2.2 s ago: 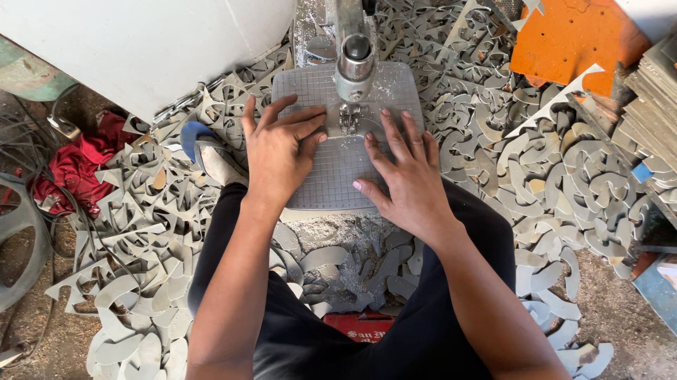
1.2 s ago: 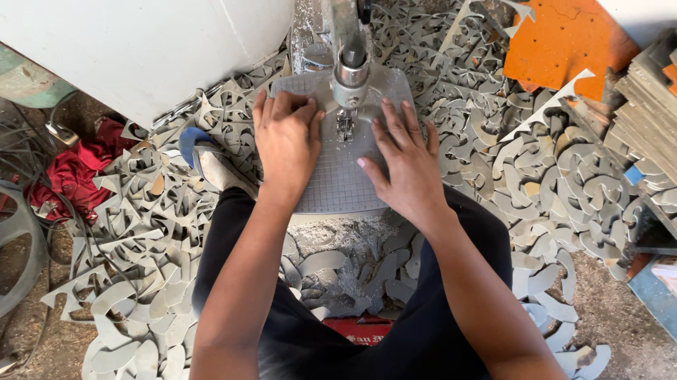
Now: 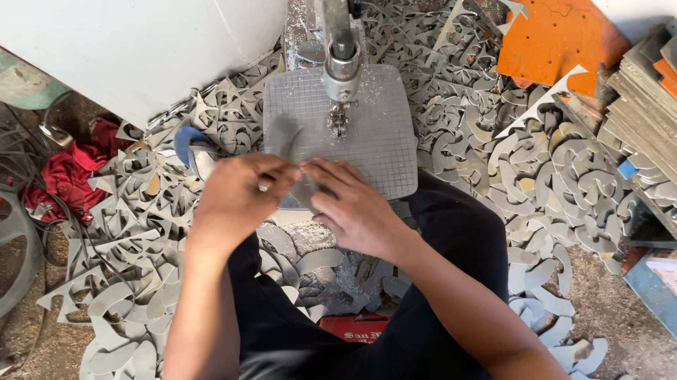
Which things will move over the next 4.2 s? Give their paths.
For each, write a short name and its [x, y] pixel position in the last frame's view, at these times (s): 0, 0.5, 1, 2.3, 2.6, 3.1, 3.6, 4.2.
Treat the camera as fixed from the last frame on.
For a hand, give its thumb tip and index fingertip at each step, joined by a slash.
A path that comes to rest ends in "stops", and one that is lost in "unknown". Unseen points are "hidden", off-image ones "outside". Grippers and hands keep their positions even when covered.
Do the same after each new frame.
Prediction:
curved grey plastic piece: [291, 167] [511, 154] hidden hidden hidden hidden hidden hidden
curved grey plastic piece: hidden hidden hidden [343, 173] [353, 171] [353, 160] stops
left hand: [296, 177]/[297, 169] [298, 168]/[300, 157] [341, 271]/[341, 258] [324, 174]/[319, 158] [337, 186]/[319, 151] [351, 178]/[323, 140] [351, 178]/[324, 139] [350, 175]/[325, 134]
right hand: [313, 220]/[319, 206] [485, 211]/[505, 170] [380, 283]/[381, 264] [365, 197]/[367, 156] [381, 196]/[383, 165] [381, 183]/[382, 155] stops

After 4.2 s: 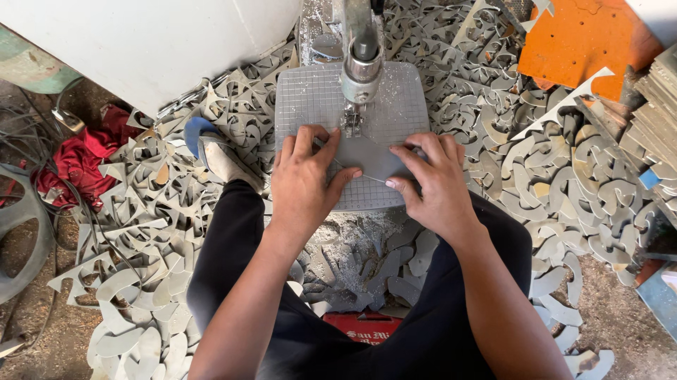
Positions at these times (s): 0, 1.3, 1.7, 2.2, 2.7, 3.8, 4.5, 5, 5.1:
curved grey plastic piece: [366, 157] [362, 153] [362, 152] [362, 150] [362, 149] [362, 151] [357, 149] [360, 144] [360, 142]
left hand: [360, 175]/[337, 132] [347, 168]/[342, 118] [345, 163]/[338, 114] [355, 162]/[334, 118] [360, 164]/[335, 113] [356, 152]/[344, 96] [360, 164]/[335, 121] [357, 163]/[338, 112] [356, 162]/[340, 112]
right hand: [389, 184]/[394, 153] [373, 182]/[388, 148] [372, 178]/[387, 145] [366, 174]/[385, 145] [362, 174]/[385, 145] [372, 183]/[393, 173] [360, 179]/[379, 173] [365, 198]/[368, 174] [362, 193]/[366, 171]

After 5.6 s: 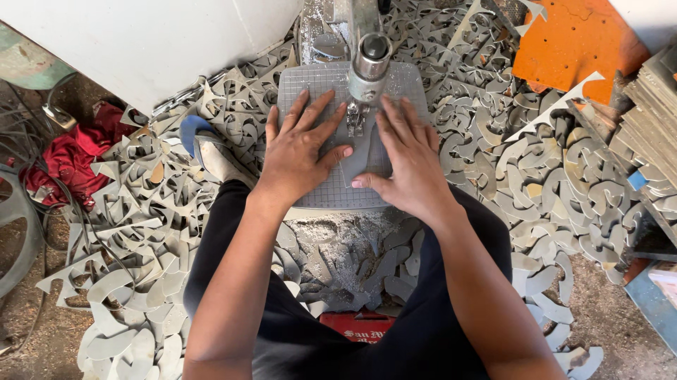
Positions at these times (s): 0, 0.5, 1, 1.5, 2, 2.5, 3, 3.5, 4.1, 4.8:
curved grey plastic piece: [358, 141] [355, 139] [353, 137] [352, 131] [349, 125] [349, 119] [351, 115] [317, 84] [268, 134] hidden
left hand: [352, 156]/[344, 108] [352, 159]/[335, 128] [354, 168]/[336, 124] [349, 161]/[336, 118] [340, 150]/[329, 115] [335, 136]/[326, 110] [334, 130]/[326, 103] [323, 108]/[294, 100] [242, 173]/[236, 169] [378, 273]/[372, 266]
right hand: [353, 187]/[382, 113] [340, 181]/[383, 120] [350, 195]/[382, 123] [350, 188]/[383, 124] [355, 185]/[383, 130] [361, 188]/[380, 141] [359, 182]/[378, 138] [382, 165]/[402, 162] [396, 180]/[399, 150] [432, 224]/[424, 213]

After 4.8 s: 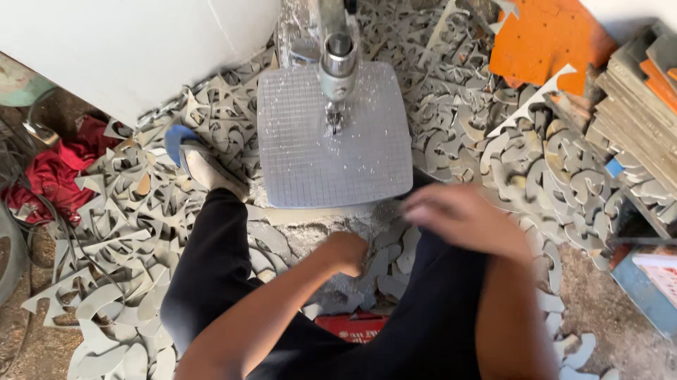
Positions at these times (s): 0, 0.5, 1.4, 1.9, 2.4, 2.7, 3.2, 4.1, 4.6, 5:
curved grey plastic piece: hidden hidden [375, 210] [357, 164] [351, 168] [349, 159] [352, 157] [349, 154] [348, 154] [346, 150]
left hand: [369, 272]/[363, 265] [350, 275]/[351, 257] [345, 207]/[346, 198] [320, 179]/[319, 167] [326, 181]/[320, 162] [340, 177]/[322, 155] [340, 174]/[324, 152] [336, 170]/[322, 144] [334, 166]/[321, 139] [333, 161]/[320, 136]
right hand: [416, 218]/[408, 209] [355, 248]/[367, 236] [420, 196]/[406, 193] [403, 166]/[404, 158] [382, 191]/[379, 164] [380, 186]/[376, 163] [379, 182]/[376, 160] [372, 181]/[374, 164] [369, 180]/[371, 166] [365, 179]/[368, 163]

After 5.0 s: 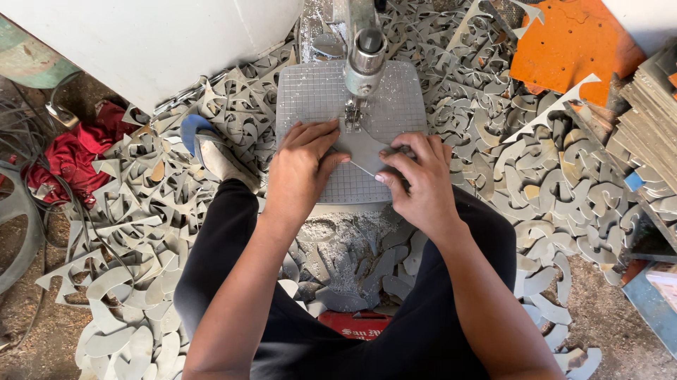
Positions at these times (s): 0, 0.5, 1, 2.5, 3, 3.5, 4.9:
left hand: [349, 158]/[337, 132] [347, 155]/[338, 127] [341, 149]/[337, 122] [356, 153]/[332, 111] [352, 144]/[335, 106] [350, 144]/[337, 104] [374, 179]/[336, 116]
right hand: [379, 178]/[384, 162] [373, 176]/[381, 162] [368, 173]/[377, 159] [357, 162]/[374, 153] [361, 180]/[382, 145] [356, 172]/[380, 160] [385, 161]/[376, 121]

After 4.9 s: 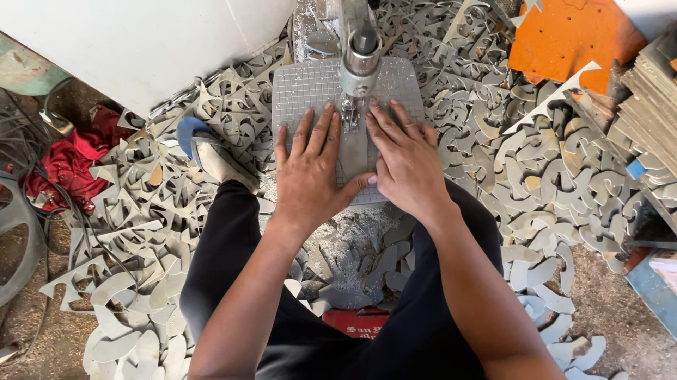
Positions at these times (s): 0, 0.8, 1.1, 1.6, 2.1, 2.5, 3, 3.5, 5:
curved grey plastic piece: [352, 137] [348, 132] [344, 129] [342, 126] [343, 121] [347, 118] [349, 114] [354, 113] [357, 195]
left hand: [374, 177]/[333, 115] [357, 183]/[323, 112] [346, 176]/[312, 108] [334, 164]/[297, 105] [328, 153]/[293, 102] [319, 142]/[308, 107] [319, 128]/[316, 103] [324, 118]/[321, 92] [324, 200]/[324, 195]
right hand: [384, 159]/[374, 118] [386, 155]/[375, 119] [386, 155]/[374, 121] [386, 156]/[372, 127] [385, 158]/[372, 129] [377, 162]/[371, 134] [373, 168]/[370, 140] [371, 171]/[366, 144] [391, 209]/[388, 184]

